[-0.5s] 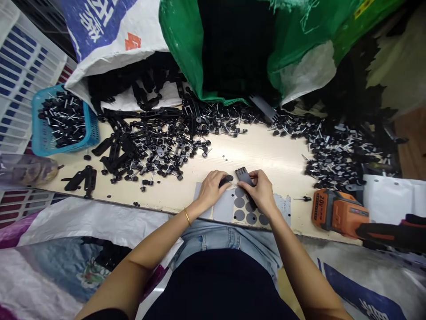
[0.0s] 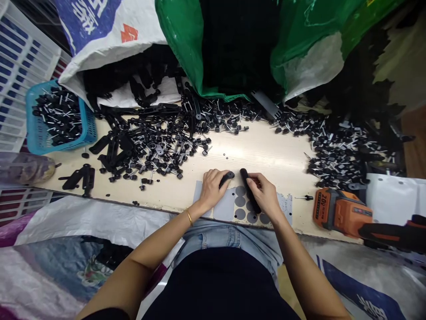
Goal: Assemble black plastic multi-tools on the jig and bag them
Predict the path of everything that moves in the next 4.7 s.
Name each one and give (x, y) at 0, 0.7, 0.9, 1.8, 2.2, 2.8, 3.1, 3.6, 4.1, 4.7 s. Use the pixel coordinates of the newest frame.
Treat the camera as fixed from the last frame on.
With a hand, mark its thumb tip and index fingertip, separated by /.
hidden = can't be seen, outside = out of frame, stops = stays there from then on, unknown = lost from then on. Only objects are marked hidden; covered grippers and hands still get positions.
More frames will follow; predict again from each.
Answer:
wide black plastic channel piece: (250, 190) (247, 183) (247, 182) (248, 181) (250, 181) (251, 180) (251, 181) (239, 183) (236, 177) (228, 175)
short black plastic link: (226, 178) (234, 178) (233, 178) (237, 173) (241, 172) (243, 174) (242, 174) (225, 170) (221, 164) (211, 169)
long black forked plastic arm: hidden hidden hidden hidden hidden hidden hidden hidden (365, 113) (276, 184)
left hand: (229, 179)/(230, 172) (235, 180)/(238, 173) (236, 179)/(237, 171) (240, 177)/(243, 171) (245, 174)/(248, 169) (246, 173)/(249, 167) (245, 172)/(249, 169) (228, 168)/(232, 162) (222, 164)/(226, 157) (214, 170)/(209, 156)
right hand: (245, 180)/(245, 176) (242, 184)/(242, 169) (242, 183)/(242, 170) (244, 183)/(243, 167) (246, 183)/(246, 166) (247, 183)/(248, 166) (248, 184)/(248, 166) (272, 158)/(275, 147) (371, 120)/(368, 119) (302, 168)/(296, 165)

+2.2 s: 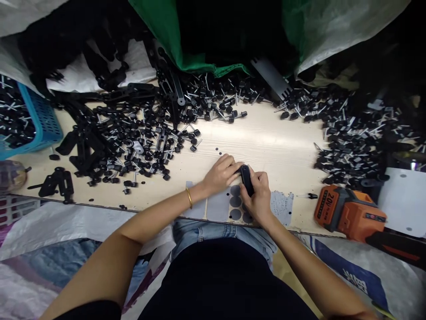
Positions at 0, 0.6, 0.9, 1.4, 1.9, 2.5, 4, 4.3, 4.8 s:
wide black plastic channel piece: (247, 181) (248, 180) (248, 181) (234, 181) (231, 174) (223, 173) (230, 187) (233, 197) (236, 215)
short black plastic link: (237, 171) (240, 173) (238, 173) (219, 168) (213, 162) (201, 169) (232, 225) (235, 240) hidden
long black forked plastic arm: hidden hidden hidden hidden (418, 89) (278, 182) (275, 173) (269, 177) (263, 191)
left hand: (242, 173)/(246, 166) (243, 171)/(246, 164) (242, 170)/(247, 166) (222, 166)/(227, 158) (215, 161)/(220, 152) (205, 170)/(199, 153) (239, 198)/(238, 189) (237, 208)/(238, 199) (234, 225)/(235, 215)
right hand: (242, 183)/(243, 164) (244, 184)/(245, 164) (245, 184)/(246, 164) (275, 154)/(279, 140) outside/(423, 99) (311, 167)/(305, 162) (256, 175)/(256, 180) (253, 177)/(250, 185) (249, 191)/(247, 201)

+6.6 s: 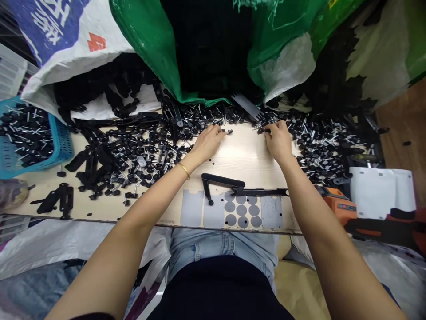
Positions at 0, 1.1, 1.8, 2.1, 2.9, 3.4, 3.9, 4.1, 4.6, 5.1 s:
wide black plastic channel piece: (223, 180) (223, 180) (224, 182) (230, 183) (228, 177) (227, 176) (224, 193) (224, 215) (228, 222) (227, 162)
short black plastic link: (207, 191) (207, 191) (208, 192) (216, 196) (216, 195) (213, 189) hidden hidden hidden hidden
long black forked plastic arm: (262, 192) (262, 192) (264, 190) (268, 184) (265, 188) (265, 188) (244, 201) (245, 227) (248, 211) (243, 164)
black knob screw: (228, 132) (197, 168) (204, 177) hidden hidden hidden hidden hidden hidden hidden
black knob screw: (267, 131) (243, 183) hidden hidden hidden hidden hidden hidden hidden hidden
left hand: (217, 140)/(225, 136) (200, 170)/(198, 163) (201, 179)/(205, 175) (202, 183)/(210, 172) (213, 181)/(212, 171) (206, 193)/(198, 160) (221, 189)/(228, 183) (219, 220)/(237, 201) (249, 249)/(247, 212) (240, 170)/(247, 157)
right hand: (266, 133)/(263, 128) (243, 181)/(239, 179) (247, 197)/(241, 182) (252, 195)/(251, 179) (246, 187)/(247, 171) (242, 186)/(244, 170) (240, 205)/(246, 198) (245, 232)/(258, 227) (255, 220)/(225, 215) (244, 111)/(251, 104)

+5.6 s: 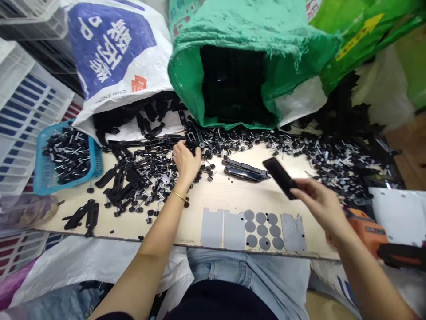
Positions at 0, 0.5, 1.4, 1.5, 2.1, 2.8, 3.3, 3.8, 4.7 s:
wide black plastic channel piece: (281, 178) (255, 190) (251, 209) (251, 208) (251, 208) (256, 217) (253, 211) stops
short black plastic link: (190, 146) (214, 177) (237, 204) (236, 203) (241, 202) (242, 203) (242, 203) (241, 203) (243, 206)
left hand: (200, 150)/(193, 143) (217, 180)/(213, 173) (238, 203)/(238, 195) (240, 202)/(240, 195) (243, 200)/(246, 194) (244, 201)/(247, 193) (245, 201)/(247, 193) (243, 201)/(247, 193) (244, 207)/(247, 194)
right hand: (289, 186)/(288, 180) (265, 199)/(262, 192) (251, 214)/(248, 198) (250, 214)/(247, 198) (250, 214)/(246, 197) (255, 178)/(249, 176) (249, 204)/(254, 182) (247, 211)/(246, 192) (250, 212)/(247, 198)

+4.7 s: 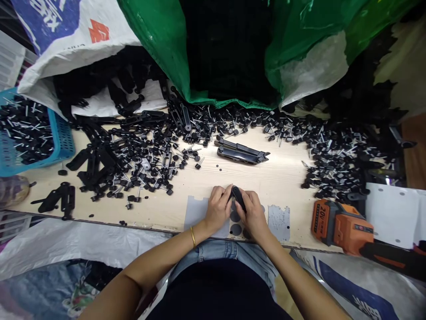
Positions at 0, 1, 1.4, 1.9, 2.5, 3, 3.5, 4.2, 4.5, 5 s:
wide black plastic channel piece: (239, 200) (252, 216) (244, 196) (229, 182) (225, 180) (228, 185) (235, 202) (241, 227) (240, 233) (240, 234)
short black plastic link: (230, 196) (231, 197) (228, 218) (219, 209) (219, 209) (220, 216) (231, 244) (244, 264) (246, 273) (237, 273)
long black forked plastic arm: hidden hidden hidden (289, 172) (267, 208) (254, 189) (273, 191) (277, 201) (269, 204) (270, 204)
left hand: (231, 197)/(235, 184) (241, 213)/(254, 205) (237, 198)/(238, 196) (225, 187)/(227, 181) (219, 185)/(224, 177) (226, 189)/(229, 181) (238, 208)/(238, 201) (244, 237)/(244, 221) (240, 245)/(245, 234) (235, 244)/(242, 232)
right hand: (237, 202)/(236, 188) (266, 147)/(257, 147) (344, 106)/(360, 107) (306, 172)/(302, 166) (292, 206)/(286, 193) (247, 193)/(256, 201) (257, 183)/(247, 192) (260, 197)/(256, 211) (255, 200)/(253, 216) (259, 202)/(254, 217)

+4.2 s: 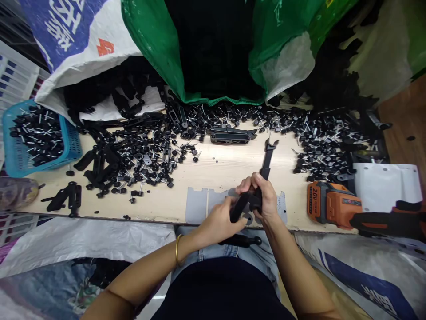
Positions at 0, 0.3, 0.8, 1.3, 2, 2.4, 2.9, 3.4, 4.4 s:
wide black plastic channel piece: (238, 207) (237, 213) (237, 212) (235, 184) (236, 181) (223, 179) stops
short black plastic link: (242, 240) (245, 248) (236, 247) (219, 205) (212, 199) (209, 192) (209, 192) (211, 195) (205, 189)
long black forked plastic arm: (264, 171) (258, 176) (261, 180) (266, 179) (263, 182) (258, 185) (258, 185) (261, 181) (257, 195)
black knob screw: hidden hidden hidden hidden hidden (196, 158) (197, 173) hidden hidden
left hand: (241, 217)/(241, 203) (239, 225)/(242, 214) (234, 225)/(240, 214) (226, 191)/(232, 181) (227, 184)/(235, 174) (194, 163)/(199, 156) (198, 174)/(199, 170) (201, 180)/(206, 176) (209, 195)/(198, 170)
right hand: (252, 174)/(250, 189) (248, 178)/(248, 194) (252, 181)/(249, 196) (253, 188)/(249, 194) (245, 184)/(243, 174) (280, 129)/(280, 124) (256, 179)/(250, 176) (240, 179)/(239, 176) (216, 189)/(203, 173)

